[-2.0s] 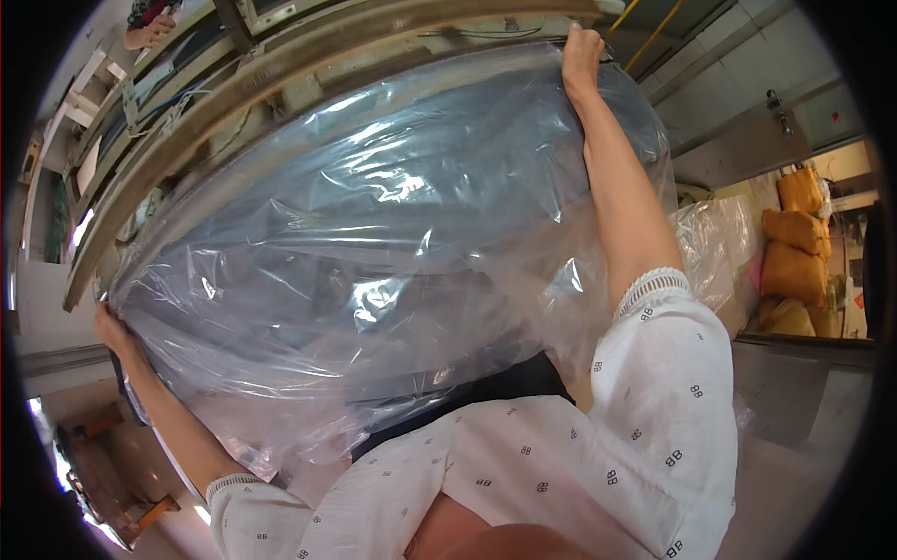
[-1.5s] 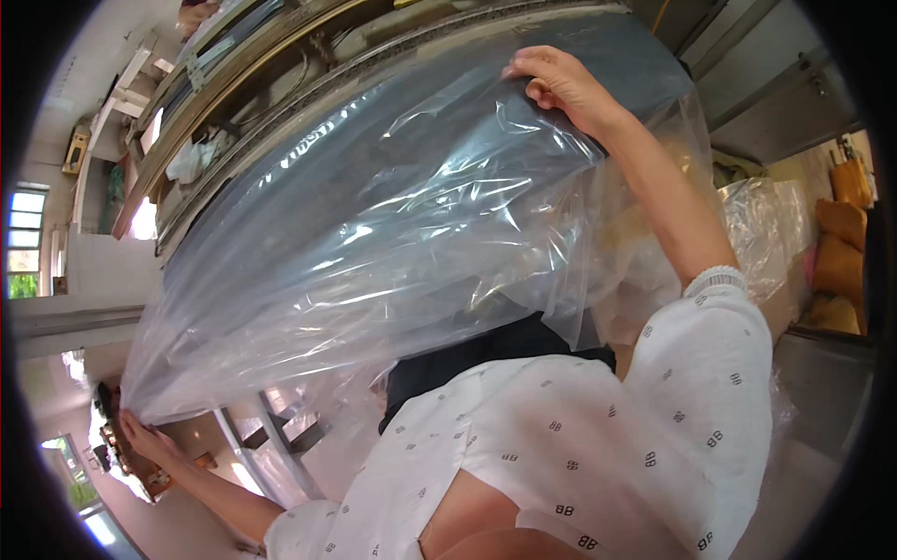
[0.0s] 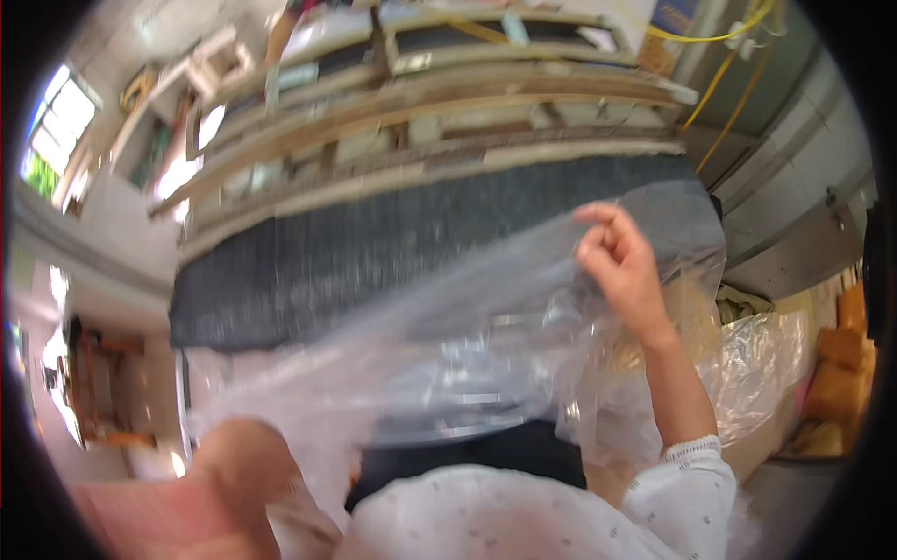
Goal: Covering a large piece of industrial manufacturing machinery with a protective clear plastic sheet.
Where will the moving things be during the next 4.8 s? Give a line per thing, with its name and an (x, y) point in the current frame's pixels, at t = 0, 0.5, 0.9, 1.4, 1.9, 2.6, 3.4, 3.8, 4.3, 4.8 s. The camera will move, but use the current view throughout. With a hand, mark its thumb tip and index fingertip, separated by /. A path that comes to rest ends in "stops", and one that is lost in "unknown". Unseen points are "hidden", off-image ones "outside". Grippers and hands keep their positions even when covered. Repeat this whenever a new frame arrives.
clear plastic sheet: (491, 336) (522, 319) (535, 287) (558, 281) (563, 291) (473, 359) (490, 290) (472, 297) (380, 315) (370, 278)
right hand: (580, 243)/(579, 213) (570, 226)/(571, 197) (582, 230)/(576, 189) (598, 238)/(599, 203) (641, 223)/(626, 197) (590, 292)/(605, 281) (717, 160)/(728, 147) (670, 178)/(675, 160) (626, 115)/(627, 110) (270, 383)/(274, 372)

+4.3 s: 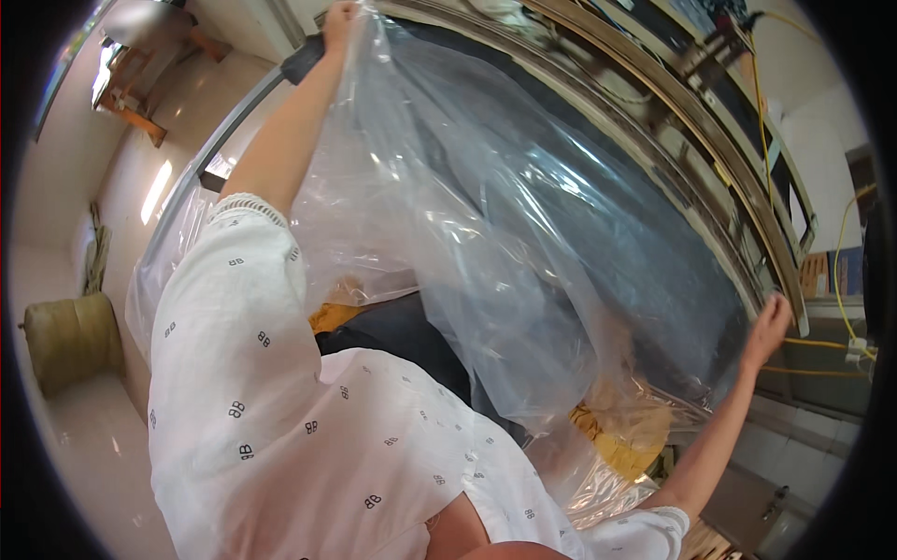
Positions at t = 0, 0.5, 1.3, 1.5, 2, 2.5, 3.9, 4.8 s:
clear plastic sheet: (505, 231) (507, 191) (544, 225) (522, 242) (604, 335) (577, 290) (523, 284) (531, 303)
left hand: (352, 9)/(347, 12) (373, 3)/(370, 9) (395, 15)/(391, 15) (374, 13)/(371, 13) (345, 17)/(342, 13) (254, 45)/(253, 42) (149, 126)/(150, 122) (117, 196)/(120, 191)
right hand: (768, 297)/(770, 294) (371, 197)/(377, 189) (730, 558)/(790, 492) (589, 484)/(619, 466) (786, 453)/(804, 458) (737, 367)/(750, 370) (725, 320)/(744, 315) (704, 311)/(725, 301)

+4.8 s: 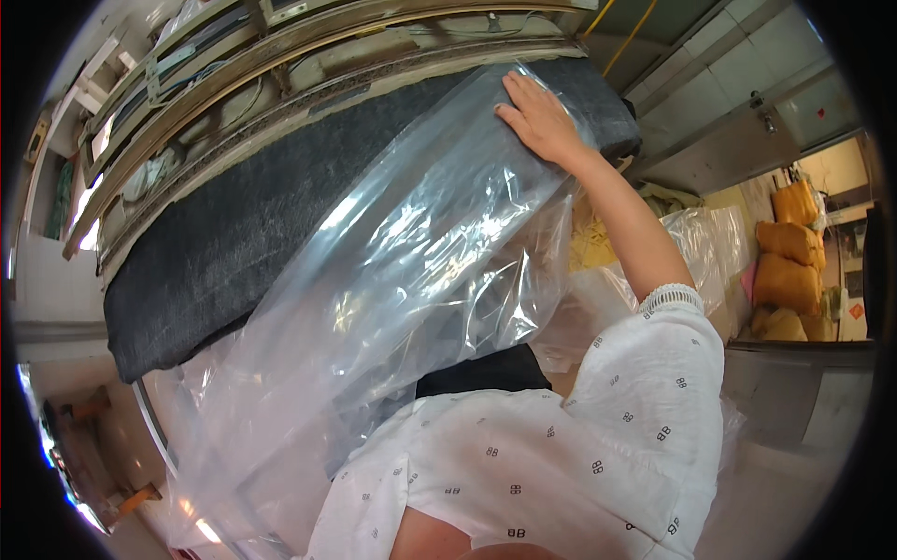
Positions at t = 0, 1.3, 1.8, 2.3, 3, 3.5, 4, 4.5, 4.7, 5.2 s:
clear plastic sheet: (385, 287) (285, 332) (312, 259) (320, 248) (297, 258) (249, 291) (259, 303) (383, 237) (403, 224) (398, 255)
left hand: (177, 554)/(174, 550) (112, 487)/(110, 478) (112, 254)/(111, 253) (112, 237)/(109, 240) (89, 280)/(91, 276) (71, 309)/(82, 304) (94, 352)/(94, 338) (134, 268)/(129, 254) (207, 234)/(200, 234) (122, 364)/(120, 357)
right hand: (500, 110)/(507, 79) outside (579, 48)/(579, 49) (563, 35)/(568, 37) (581, 29)/(581, 31) (593, 67)/(605, 59) (597, 103)/(605, 86) (544, 117)/(559, 88) (550, 91)/(568, 78) (512, 129)/(516, 100)

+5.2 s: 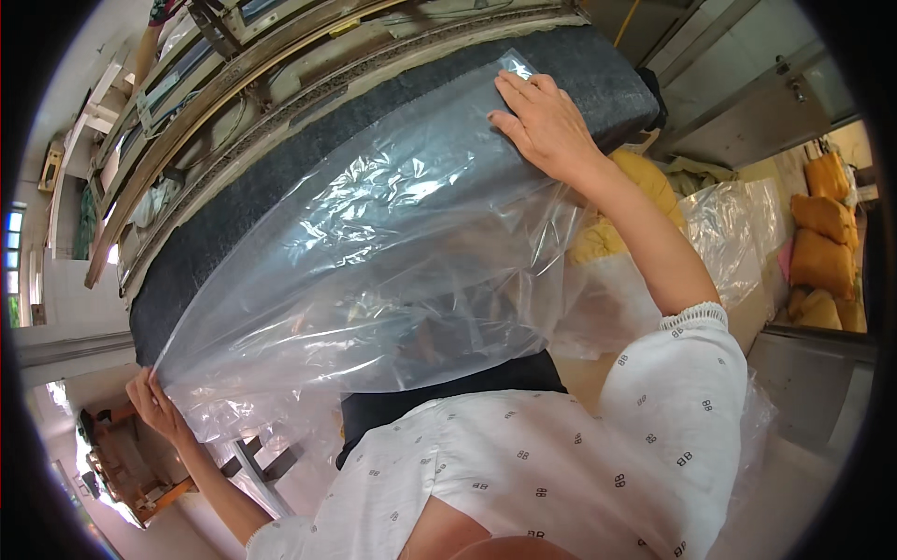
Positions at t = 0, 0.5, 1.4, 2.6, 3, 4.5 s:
clear plastic sheet: (385, 266) (400, 295) (330, 238) (359, 223) (347, 238) (270, 270)
left hand: (149, 378)/(146, 372) (233, 430)/(230, 423) (138, 249)/(138, 254) (173, 296)/(153, 280) (445, 335)/(450, 315) unknown
right hand: (502, 117)/(506, 83) (506, 55)/(507, 46) (489, 17)/(497, 16) (506, 47)/(505, 53) (525, 26)/(529, 35) (612, 255)/(608, 250)

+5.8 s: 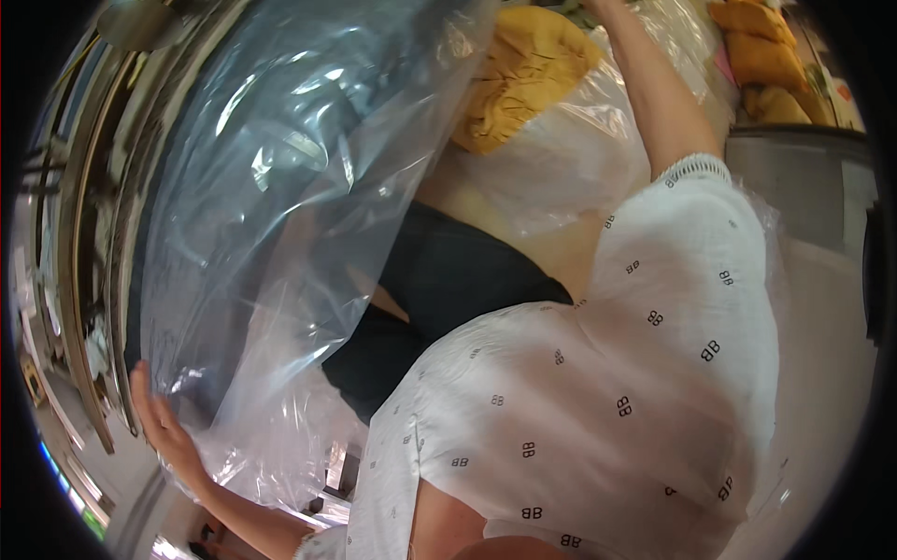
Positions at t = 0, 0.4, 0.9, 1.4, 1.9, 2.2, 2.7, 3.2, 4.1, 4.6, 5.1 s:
clear plastic sheet: (280, 196) (311, 135) (211, 266) (211, 266) (211, 266) (211, 266) (211, 266) (211, 266) (211, 266) (211, 266) hidden
clear plastic sheet: (568, 154) (573, 150) (592, 158) (646, 161) (617, 180) (664, 198) (647, 202) outside (286, 446) (259, 449) (258, 480)
left hand: (154, 400)/(139, 374) (154, 261)/(147, 236) (138, 240)/(134, 217) (584, 166)/(575, 147) (439, 112)/(446, 119) (574, 186)/(545, 118) (495, 145)/(514, 135) unknown
right hand: outside (561, 128)/(570, 139) (602, 154)/(597, 153) (633, 185)/(626, 187) (756, 264)/(756, 263) (644, 165)/(638, 153) (611, 125)/(606, 107) (662, 302)/(762, 240) (254, 361)/(203, 366) (239, 369)/(187, 365) (212, 281)/(234, 267)

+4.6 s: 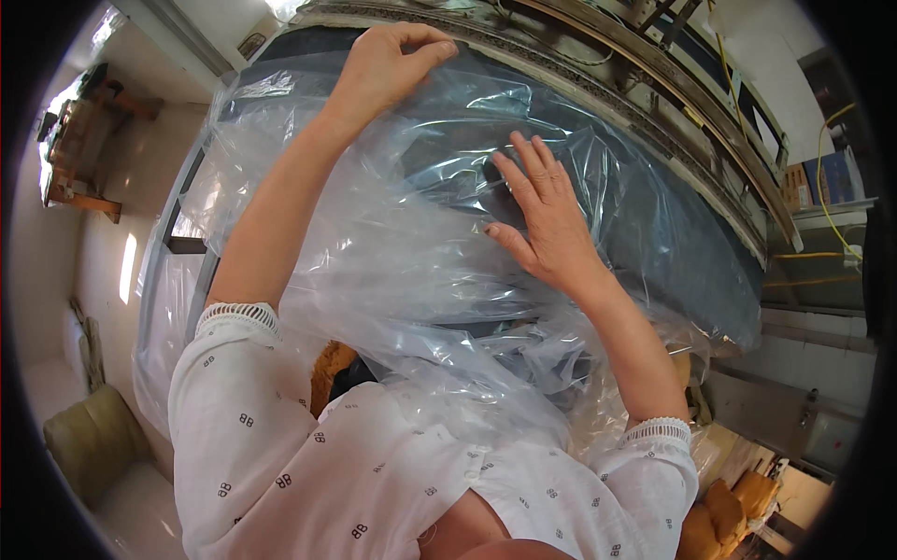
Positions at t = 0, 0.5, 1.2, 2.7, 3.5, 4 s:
clear plastic sheet: (399, 245) (374, 244) (369, 226) (553, 295) (528, 281) (556, 258)
left hand: (450, 52)/(444, 52) (344, 44)/(338, 40) (259, 71)/(255, 72) (224, 58)/(219, 55) (162, 53)/(162, 55) (195, 24)/(201, 23)
right hand: (498, 225)/(505, 159) (623, 237)/(619, 250) (640, 246)/(637, 246) (740, 325)/(749, 314) (711, 289)/(712, 287) (808, 276)/(806, 267)

